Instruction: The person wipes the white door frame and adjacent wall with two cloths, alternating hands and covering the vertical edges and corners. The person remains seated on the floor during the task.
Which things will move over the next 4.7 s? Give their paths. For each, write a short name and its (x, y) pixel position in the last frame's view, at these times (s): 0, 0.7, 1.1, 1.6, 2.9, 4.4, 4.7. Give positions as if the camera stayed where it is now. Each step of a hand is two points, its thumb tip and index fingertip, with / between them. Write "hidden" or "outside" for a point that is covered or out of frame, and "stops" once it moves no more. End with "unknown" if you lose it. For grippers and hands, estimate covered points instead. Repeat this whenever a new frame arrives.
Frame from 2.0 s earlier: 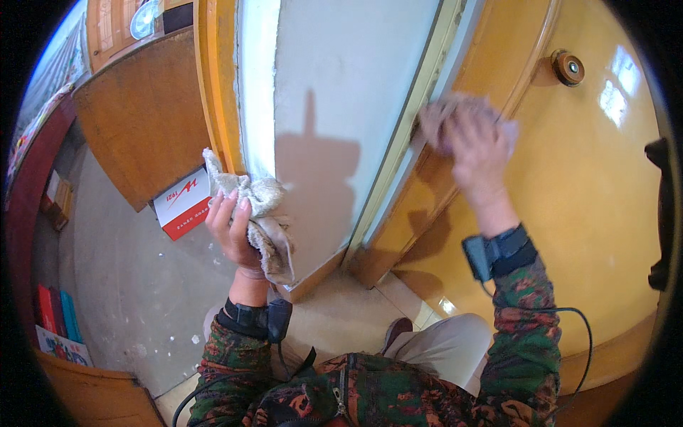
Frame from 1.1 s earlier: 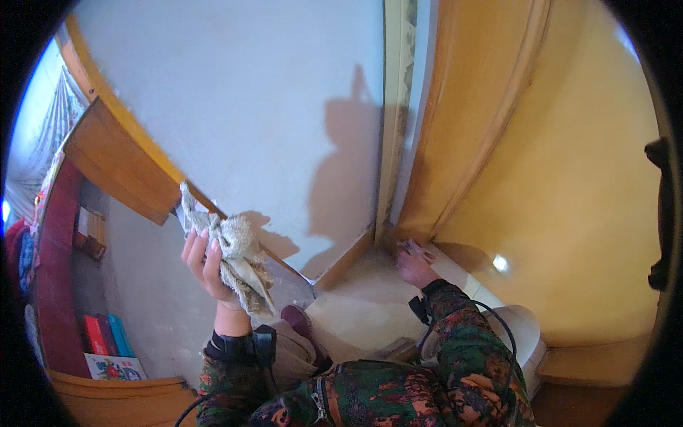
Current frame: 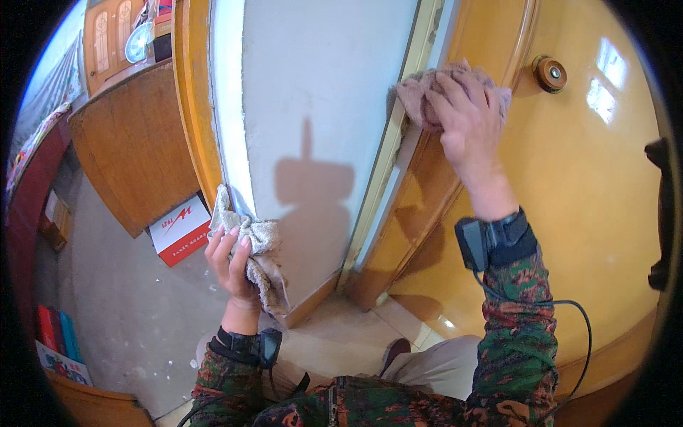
off-white cleaning cloth: (256, 251) (259, 248) (262, 247) (260, 247) (197, 245) (180, 248) (183, 247)
pink cleaning cloth: (446, 96) (381, 180) (381, 99) (354, 204) (258, 245) (268, 251) (276, 294)
left hand: (260, 247)/(248, 242) (264, 246)/(252, 239) (266, 245)/(251, 238) (269, 247)/(250, 237) (206, 233)/(175, 227) (187, 239)/(160, 232) (191, 240)/(163, 233)
right hand: (436, 112)/(430, 96) (388, 192)/(381, 176) (381, 116)/(376, 118) (351, 214)/(346, 208) (275, 266)/(246, 257) (264, 274)/(257, 257) (295, 283)/(284, 279)

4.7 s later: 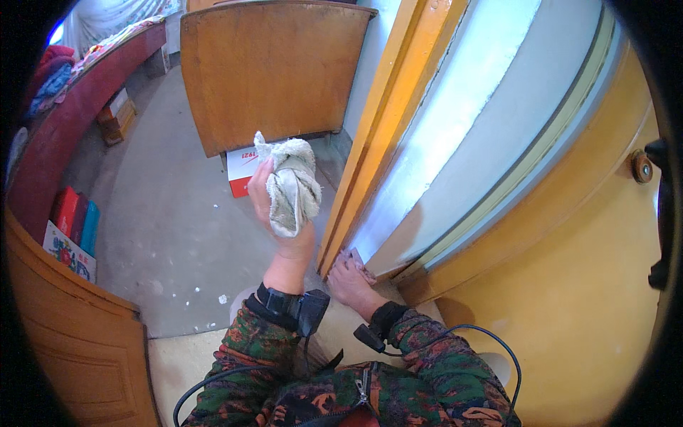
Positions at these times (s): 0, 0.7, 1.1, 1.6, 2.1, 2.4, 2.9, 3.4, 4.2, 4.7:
off-white cleaning cloth: (291, 184) (301, 185) (342, 190) (351, 198) (350, 198) (349, 201) (350, 201) (361, 214) (349, 68) (358, 89)
pink cleaning cloth: (351, 264) (503, 48) (391, 210) (507, 136) (548, 100) (464, 216) (383, 272) (437, 273) (457, 309) (455, 311)
left hand: (304, 179)/(274, 161) (312, 176)/(285, 157) (350, 192)/(337, 167) (355, 195)/(346, 171) (358, 195)/(345, 169) (360, 197)/(347, 170) (358, 197)/(347, 170) (368, 204)/(351, 183) (367, 81)/(350, 28) (348, 103)/(354, 78)
right hand: (375, 260)/(366, 252) (508, 96)/(504, 47) (389, 236)/(382, 221) (495, 150)/(510, 126) (525, 114)/(535, 97) (444, 214)/(456, 205) (376, 263)/(377, 258) (433, 275)/(436, 263) (454, 312)/(459, 297) (453, 315)/(457, 302)

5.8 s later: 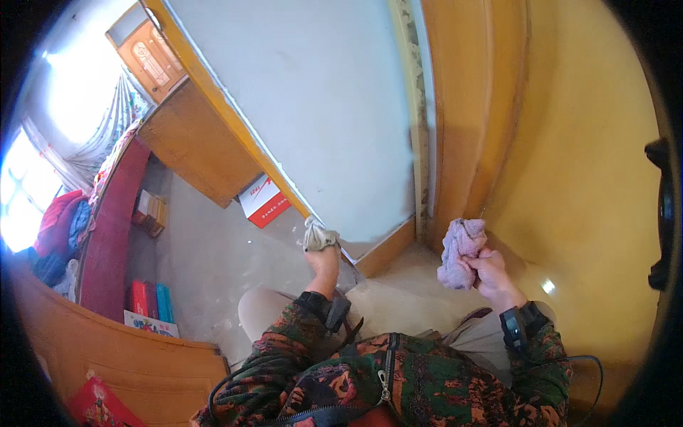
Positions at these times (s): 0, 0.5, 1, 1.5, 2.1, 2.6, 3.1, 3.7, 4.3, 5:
off-white cleaning cloth: (319, 236) (330, 253) (236, 112) (262, 78) (334, 200) (325, 161) (251, 71) (340, 174) (340, 147) (356, 58)
left hand: (329, 233)/(313, 226) (341, 257)/(335, 254) (229, 124)/(214, 98) (253, 112)/(253, 56) (329, 211)/(343, 193) (330, 189)/(342, 161) (246, 111)/(257, 62) (328, 191)/(344, 175) (327, 162)/(349, 143) (352, 95)/(364, 68)

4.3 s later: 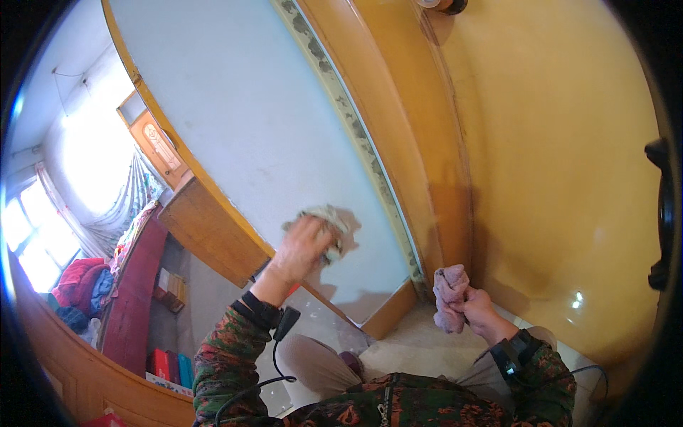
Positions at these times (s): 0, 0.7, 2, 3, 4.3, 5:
off-white cleaning cloth: (326, 230) (327, 153) (325, 149) (377, 249) (376, 324) (403, 296)
pink cleaning cloth: (449, 298) (452, 298) (452, 300) (456, 302) (461, 298) (429, 211)
left hand: (317, 243)/(331, 226) (329, 185)/(334, 161) (327, 179)/(330, 144) (376, 273)/(381, 250) (376, 322)/(379, 311) (392, 299)/(400, 282)
right hand: (447, 306)/(445, 292) (448, 306)/(447, 293) (449, 307)/(448, 294) (453, 311)/(451, 298) (457, 304)/(458, 293) (435, 235)/(425, 215)

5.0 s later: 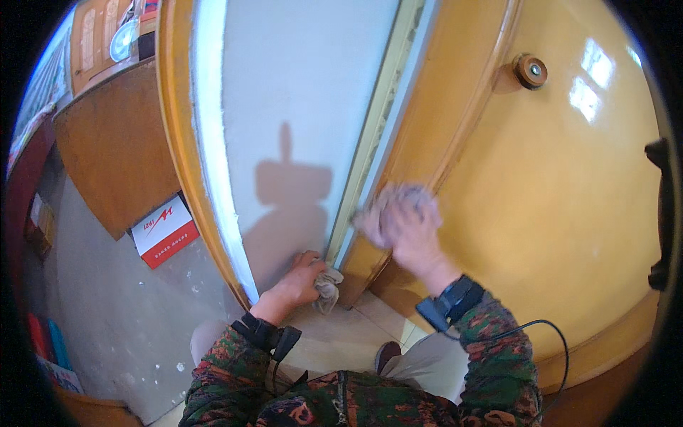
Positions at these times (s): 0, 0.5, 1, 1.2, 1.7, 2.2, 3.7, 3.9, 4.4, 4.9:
off-white cleaning cloth: (326, 288) (325, 287) (312, 298) (310, 299) (316, 295) (322, 291) (319, 289) (318, 291) (309, 295) (295, 302)
pink cleaning cloth: (393, 211) (418, 117) (358, 271) (357, 288) (373, 242) (385, 234) (502, 122) (477, 139) (390, 255) (355, 304)
left hand: (313, 289)/(324, 272) (313, 289)/(324, 270) (299, 300)/(310, 281) (296, 301)/(309, 283) (301, 298)/(315, 280) (308, 291)/(320, 274) (304, 292)/(319, 276) (302, 291)/(318, 276) (295, 298)/(308, 281) (288, 306)/(294, 288)
right hand: (392, 237)/(388, 215) (412, 143)/(404, 117) (353, 288)/(346, 276) (348, 305)/(343, 297) (370, 261)/(367, 247) (382, 248)/(376, 232) (493, 146)/(496, 134) (461, 153)/(464, 145) (375, 261)/(380, 255) (358, 293)/(360, 287)

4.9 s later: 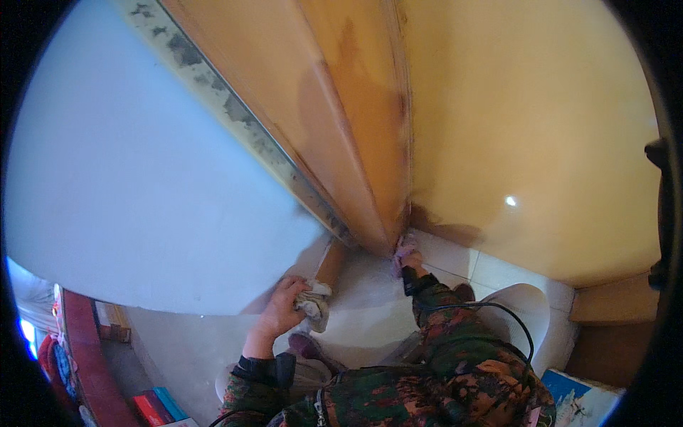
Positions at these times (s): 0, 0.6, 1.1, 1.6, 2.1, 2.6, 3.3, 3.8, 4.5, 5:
off-white cleaning cloth: (315, 304) (318, 303) (326, 296) (331, 290) (331, 289) (332, 288) (329, 289) (326, 295) (319, 303) (326, 299)
pink cleaning cloth: (403, 252) (405, 242) (413, 202) (391, 188) (329, 45) hidden outside (423, 168) (401, 254) (397, 238)
left hand: (309, 310)/(309, 289) (314, 313)/(314, 291) (316, 304)/(320, 282) (319, 298)/(324, 273) (317, 296)/(323, 273) (319, 294)/(326, 271) (317, 295)/(322, 272) (314, 302)/(320, 280) (309, 311)/(313, 286) (312, 307)/(316, 280)
right hand: (404, 239)/(405, 231) (402, 233)/(400, 226) (406, 198)/(406, 186) (386, 214)/(382, 183) (330, 94)/(318, 34) unknown

